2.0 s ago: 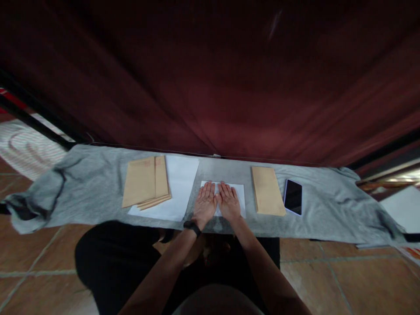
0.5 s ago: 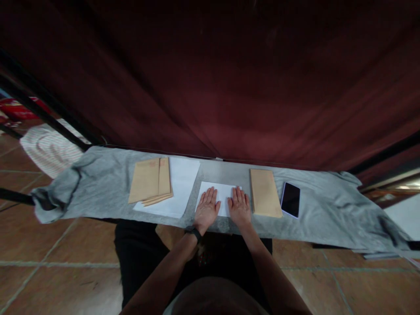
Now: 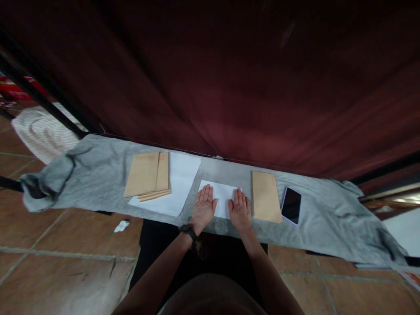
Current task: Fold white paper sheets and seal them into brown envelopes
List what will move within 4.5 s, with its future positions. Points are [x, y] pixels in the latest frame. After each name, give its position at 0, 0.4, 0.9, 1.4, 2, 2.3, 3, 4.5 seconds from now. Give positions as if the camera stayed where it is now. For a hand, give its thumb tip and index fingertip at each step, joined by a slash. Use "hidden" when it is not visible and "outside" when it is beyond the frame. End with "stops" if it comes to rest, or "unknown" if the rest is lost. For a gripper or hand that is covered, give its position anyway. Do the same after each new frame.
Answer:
folded white paper sheet: [220, 199] [218, 198] [220, 199] [219, 198] [220, 199] [220, 199] [220, 199] [218, 188]
left hand: [215, 200]/[211, 188] [223, 202]/[226, 190] [216, 197]/[215, 185] [214, 199]/[214, 186] [211, 205]/[209, 191] [208, 206]/[205, 193] [208, 207]/[205, 193] [213, 195]/[220, 196]
right hand: [231, 202]/[236, 191] [226, 202]/[228, 190] [228, 203]/[231, 192] [225, 201]/[229, 191] [229, 207]/[233, 194] [234, 209]/[240, 197] [240, 206]/[240, 204] [236, 202]/[233, 199]

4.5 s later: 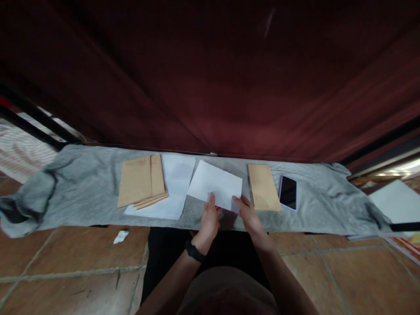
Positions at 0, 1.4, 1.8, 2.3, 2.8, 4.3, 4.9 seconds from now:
folded white paper sheet: [216, 186] [219, 193] [220, 193] [220, 194] [220, 194] [223, 196] [224, 194]
left hand: [212, 193]/[219, 193] [202, 202]/[197, 192] [218, 199]/[216, 189] [222, 195]/[216, 182] [217, 213]/[216, 199] [210, 215]/[212, 212] [211, 195]/[209, 198]
right hand: [236, 197]/[232, 194] [229, 195]/[233, 184] [230, 195]/[234, 184] [230, 195]/[233, 184] [234, 184]/[234, 178] [237, 214]/[233, 214] [238, 202]/[237, 204]

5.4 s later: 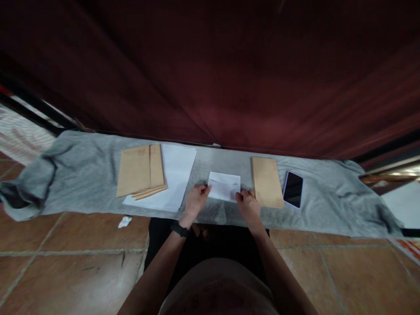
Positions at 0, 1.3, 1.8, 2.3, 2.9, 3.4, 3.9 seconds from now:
left hand: [210, 187]/[209, 195] [211, 181]/[207, 184] [211, 182]/[208, 182] [211, 181]/[208, 181] [220, 195]/[219, 183] [218, 196]/[217, 181] [219, 189]/[214, 177]
right hand: [239, 195]/[240, 197] [238, 185]/[242, 189] [228, 193]/[226, 186] [224, 194]/[225, 182] [225, 194]/[225, 182] [221, 193]/[221, 180] [228, 194]/[229, 182]

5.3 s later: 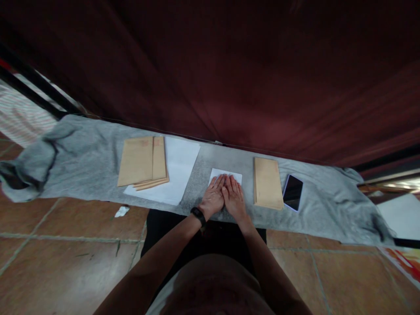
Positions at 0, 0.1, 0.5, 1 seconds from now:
left hand: [225, 193]/[230, 180] [224, 192]/[230, 179] [216, 188]/[214, 175] [214, 185]/[213, 174]

